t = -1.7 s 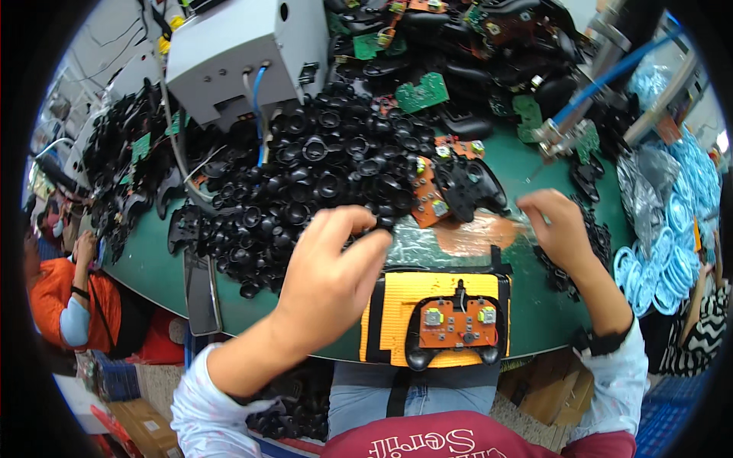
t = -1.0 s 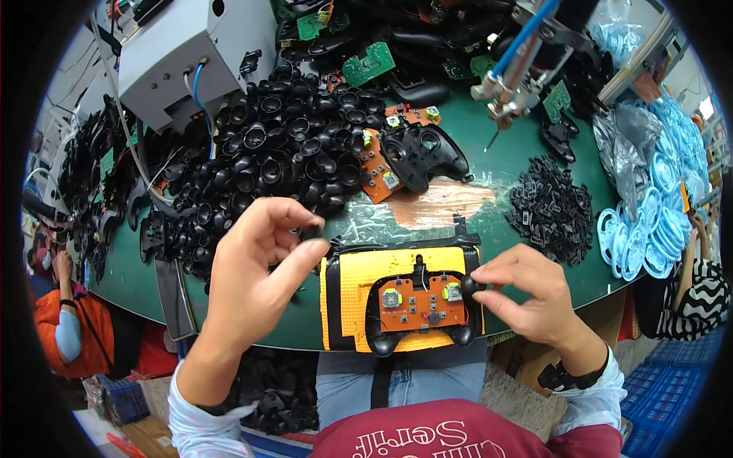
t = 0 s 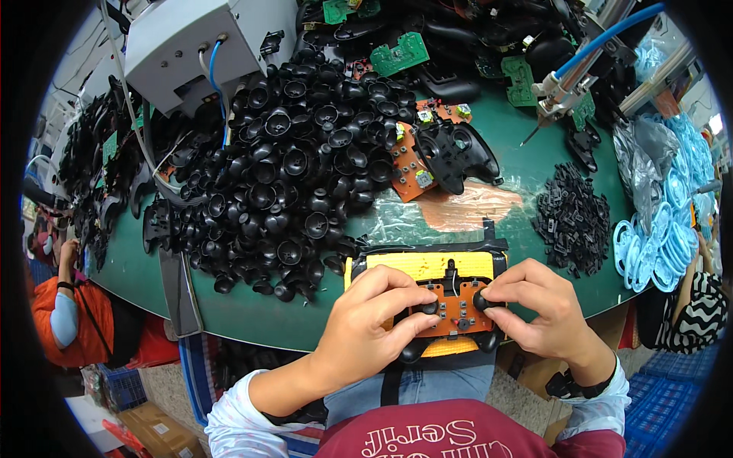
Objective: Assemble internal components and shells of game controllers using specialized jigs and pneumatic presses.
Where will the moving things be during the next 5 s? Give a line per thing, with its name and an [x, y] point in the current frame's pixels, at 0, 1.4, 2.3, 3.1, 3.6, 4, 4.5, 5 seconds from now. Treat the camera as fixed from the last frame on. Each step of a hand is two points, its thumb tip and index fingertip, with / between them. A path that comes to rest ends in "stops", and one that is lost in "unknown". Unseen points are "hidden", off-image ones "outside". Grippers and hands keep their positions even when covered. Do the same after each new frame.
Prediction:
black controller back shell with orange circuit board: [451, 311] [451, 311] [443, 313] [434, 307] [424, 346] [424, 346] [439, 337] [451, 329]
black thumbstick cap: [427, 306] [425, 306] hidden hidden [392, 333] [400, 317] [405, 304] [422, 348]
black thumbstick cap: [482, 300] [479, 299] hidden [465, 293] [465, 293] hidden hidden hidden
black controller front shell: hidden hidden hidden [636, 93] [433, 234] [437, 309] [435, 309] [449, 340]
left hand: [429, 322]/[430, 296] [422, 326]/[430, 300] [426, 351]/[445, 297] [418, 369]/[411, 297] [427, 277]/[414, 214] [413, 352]/[380, 258] [421, 345]/[406, 279] [426, 359]/[422, 302]
right hand: [492, 312]/[491, 296] [490, 316]/[481, 301] [478, 326]/[477, 302] [648, 101]/[649, 103] [481, 300]/[503, 197] [475, 331]/[460, 281] [460, 334]/[446, 285] [453, 351]/[459, 293]

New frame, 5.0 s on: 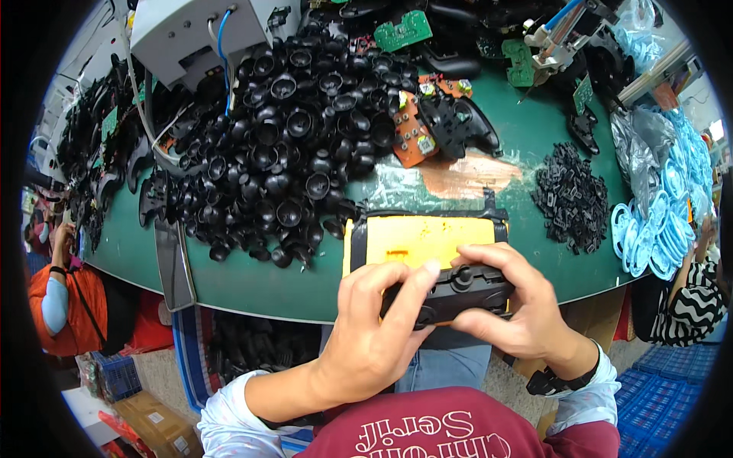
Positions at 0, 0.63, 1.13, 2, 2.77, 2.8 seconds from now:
black controller back shell with orange circuit board: [458, 286] [446, 321] [419, 290] [450, 260] [434, 267] [425, 269]
black controller front shell: [452, 307] [436, 328] [412, 309] hidden hidden hidden
pneumatic screwdriver with blue hose: [561, 37] [561, 37] [561, 37] [561, 37] [622, 342] [620, 340]
left hand: [427, 329]/[426, 261] [439, 336]/[441, 299] [422, 324]/[412, 260] [406, 311]/[421, 286] [431, 299]/[472, 274] [433, 300]/[473, 275]
right hand: [456, 319]/[463, 257] [454, 331]/[465, 314] [465, 315]/[445, 254] [486, 307]/[488, 283] unknown

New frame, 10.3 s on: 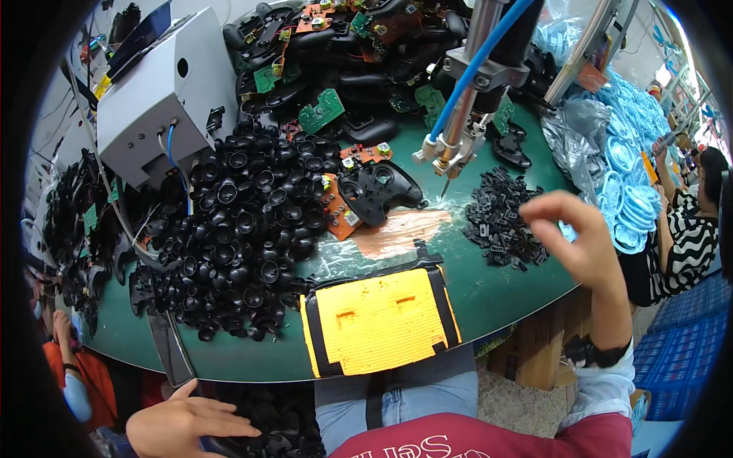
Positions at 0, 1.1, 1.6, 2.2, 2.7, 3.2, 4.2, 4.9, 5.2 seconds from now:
black controller back shell with orange circuit board: [235, 444] [271, 396] hidden hidden hidden hidden hidden hidden hidden
black controller back shell: hidden [475, 73] [549, 145] [417, 302] [402, 353] [411, 355] [410, 333] stops
orange circuit board with red wires: hidden hidden [506, 186] [385, 339] [374, 313] [394, 325] [364, 331] [374, 314] [384, 309]
left hand: outside/[250, 437] [292, 406]/[309, 373] [403, 372]/[403, 324] [366, 342]/[362, 332] [377, 312]/[369, 295] [403, 330]/[391, 310] [352, 340]/[351, 309] [387, 329]/[373, 298] [394, 324]/[382, 295]
right hand: [530, 227]/[524, 209] [484, 73]/[482, 65] [582, 148]/[575, 146] [459, 314]/[452, 285] [418, 316]/[409, 301] [426, 312]/[433, 301] [468, 255]/[469, 251] [438, 308]/[433, 301] [424, 314]/[420, 305]

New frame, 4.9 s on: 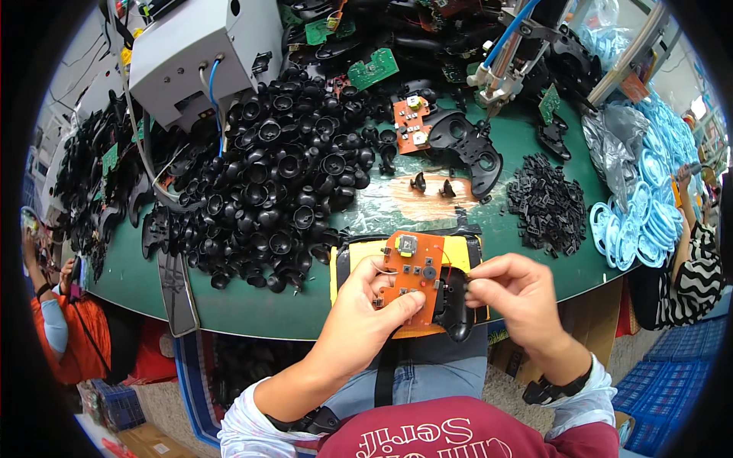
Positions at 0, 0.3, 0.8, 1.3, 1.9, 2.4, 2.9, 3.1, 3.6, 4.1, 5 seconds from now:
black controller back shell: [454, 307] [454, 307] [454, 307] [454, 307] [421, 296] [416, 302] [423, 293] [425, 291] [424, 290] [423, 293] [425, 286]
orange circuit board with red wires: [409, 278] [419, 274] [431, 266] [430, 268] [439, 235] [432, 269] [423, 277] stops
black thumbstick cap: [418, 182] [418, 182] [418, 182] [418, 182] [418, 182] [418, 182] [418, 182] [418, 182] [418, 182] [418, 182] [438, 186]
black thumbstick cap: [447, 189] [447, 189] [447, 189] [447, 189] [447, 189] [447, 189] [447, 189] [447, 189] [447, 189] [447, 189] [472, 243]
left hand: [421, 295]/[409, 261] [430, 290]/[418, 259] [428, 293]/[412, 256] [422, 289]/[422, 253] [394, 338]/[408, 277] [402, 316]/[384, 300] [398, 327]/[404, 303] [400, 330]/[406, 303] [405, 330]/[402, 303] [403, 328]/[402, 302] [408, 201]/[413, 191]
right hand: [475, 280]/[470, 272] [460, 284]/[456, 275] [456, 290]/[462, 284] [442, 306]/[442, 218] [478, 227]/[475, 206] [467, 268]/[469, 244] [457, 275]/[461, 251] [457, 275]/[460, 250] [451, 289]/[449, 275] [434, 309]/[442, 281] [480, 250]/[480, 239]

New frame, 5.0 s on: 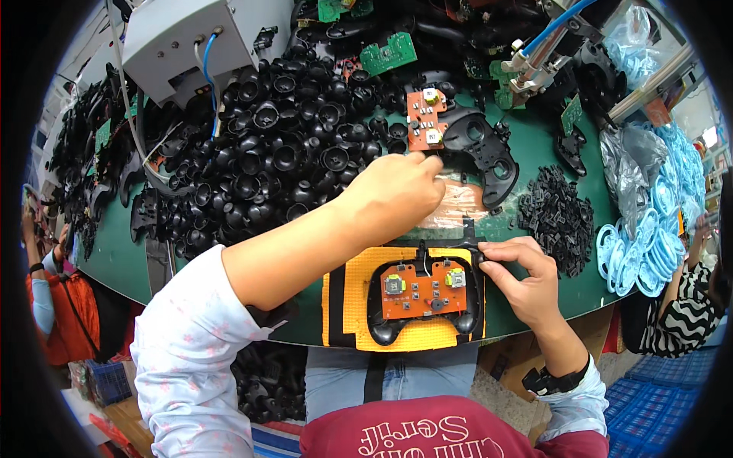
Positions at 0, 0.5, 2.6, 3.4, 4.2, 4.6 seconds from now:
black thumbstick cap: [448, 190] [458, 192] [399, 289] [403, 283] [423, 264] [423, 264]
black thumbstick cap: [478, 254] [487, 263] [455, 281] [457, 277] [472, 267] [472, 267]
left hand: [414, 202]/[421, 192] [442, 201]/[455, 182] [400, 302]/[400, 277] [401, 296]/[399, 274] [274, 289]/[243, 274] [269, 290]/[253, 281]
right hand: [485, 263]/[486, 251] [495, 275]/[500, 262] [468, 292]/[465, 280] [463, 290]/[464, 274] [521, 277]/[520, 273] [516, 274]/[518, 271]

